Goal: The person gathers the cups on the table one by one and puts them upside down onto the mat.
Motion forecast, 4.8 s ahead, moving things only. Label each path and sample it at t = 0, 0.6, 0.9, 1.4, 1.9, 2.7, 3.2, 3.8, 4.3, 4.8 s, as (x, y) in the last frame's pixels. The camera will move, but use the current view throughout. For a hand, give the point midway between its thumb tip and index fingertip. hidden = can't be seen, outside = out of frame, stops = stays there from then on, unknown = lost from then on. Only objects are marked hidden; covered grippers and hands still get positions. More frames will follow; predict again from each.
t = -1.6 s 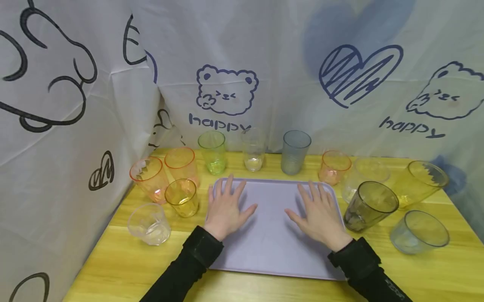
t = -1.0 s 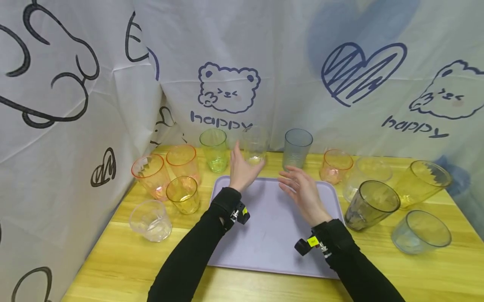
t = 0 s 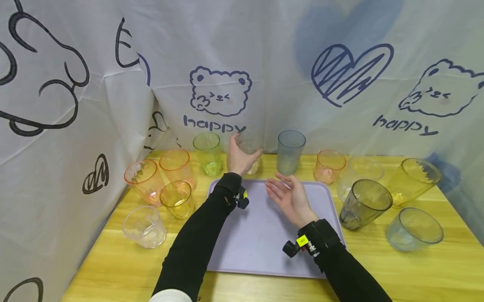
tall clear cup: (249, 152) (251, 158) (259, 168) (272, 173) (278, 174) (278, 180) (273, 185) (231, 173) (223, 178) (221, 178)
left hand: (248, 142) (248, 150) (251, 161) (257, 171) (259, 175) (270, 182) (266, 183) (232, 174) (225, 176) (221, 175)
right hand: (276, 175) (275, 178) (280, 176) (289, 168) (297, 166) (280, 172) (272, 176) (279, 173) (277, 174) (276, 176)

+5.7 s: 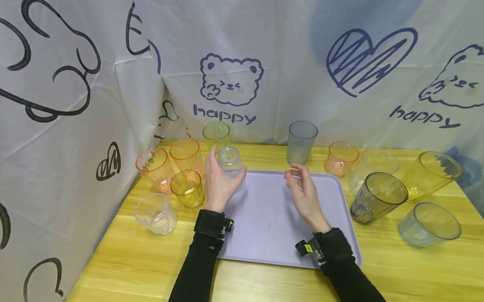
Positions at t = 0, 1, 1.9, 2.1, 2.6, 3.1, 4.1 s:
tall blue textured cup: (301, 143) (301, 143) (301, 143) (301, 143) (304, 145) (302, 155) (299, 165)
left hand: (229, 156) (272, 145) (274, 152) (273, 152) (273, 151) (269, 154) (278, 163)
right hand: (285, 169) (303, 149) (298, 134) (298, 135) (301, 137) (308, 148) (310, 156)

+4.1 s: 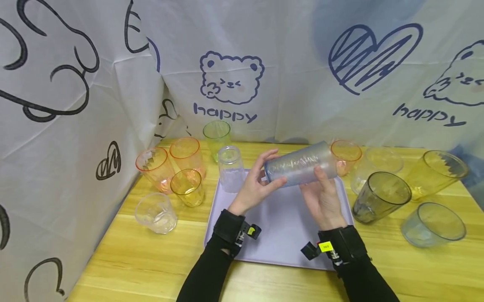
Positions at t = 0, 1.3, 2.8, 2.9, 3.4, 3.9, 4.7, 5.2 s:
tall blue textured cup: (300, 165) (284, 170) (289, 172) (289, 171) (270, 168) (262, 169) stops
left hand: (279, 163) (271, 161) (269, 160) (261, 156) (237, 151) stops
right hand: (311, 155) (299, 165) (284, 173) (284, 172) (265, 167) (258, 166) (261, 172) (260, 173)

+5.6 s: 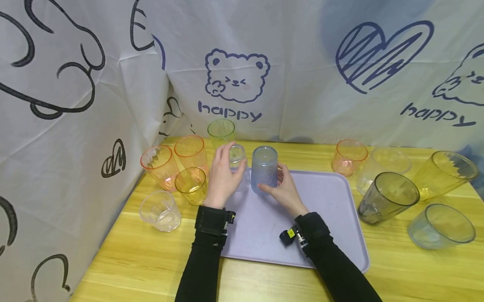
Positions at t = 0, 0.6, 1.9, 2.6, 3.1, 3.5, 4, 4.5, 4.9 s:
tall smoky gray cup: (387, 198) (387, 198) (387, 198) (387, 198) (387, 198) (389, 198) (390, 198) (388, 188) (363, 173)
left hand: (239, 151) (239, 149) (279, 155) (346, 175) (351, 186) (352, 192) (347, 193) (333, 180) (311, 165)
right hand: (264, 173) (266, 171) (325, 164) (390, 177) (390, 186) (381, 190) (374, 192) (371, 185) (349, 171)

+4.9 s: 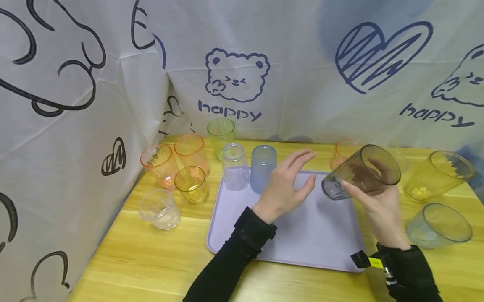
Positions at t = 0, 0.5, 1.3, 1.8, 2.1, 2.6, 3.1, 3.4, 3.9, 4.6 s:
tall smoky gray cup: (361, 173) (331, 163) (315, 167) (310, 167) (310, 171) (307, 167) (299, 168) stops
left hand: (310, 164) (288, 161) (298, 174) (294, 172) (291, 173) (286, 159) (281, 158) (285, 161) (300, 156) (301, 159)
right hand: (348, 170) (323, 157) (313, 159) (325, 153) (323, 156) (324, 154) (325, 158) (324, 159) (322, 164) (310, 169)

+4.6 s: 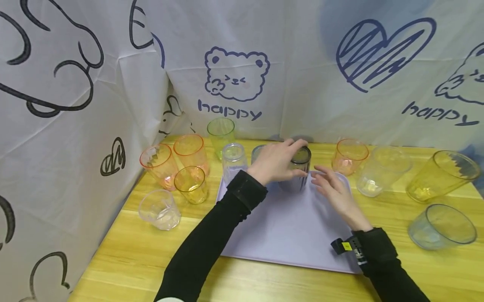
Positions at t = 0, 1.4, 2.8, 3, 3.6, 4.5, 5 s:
left hand: (302, 159) (270, 156) (279, 151) (288, 152) (338, 161) (347, 174) (345, 176)
right hand: (310, 169) (293, 170) (305, 166) (319, 164) (391, 162) (380, 161) (374, 161)

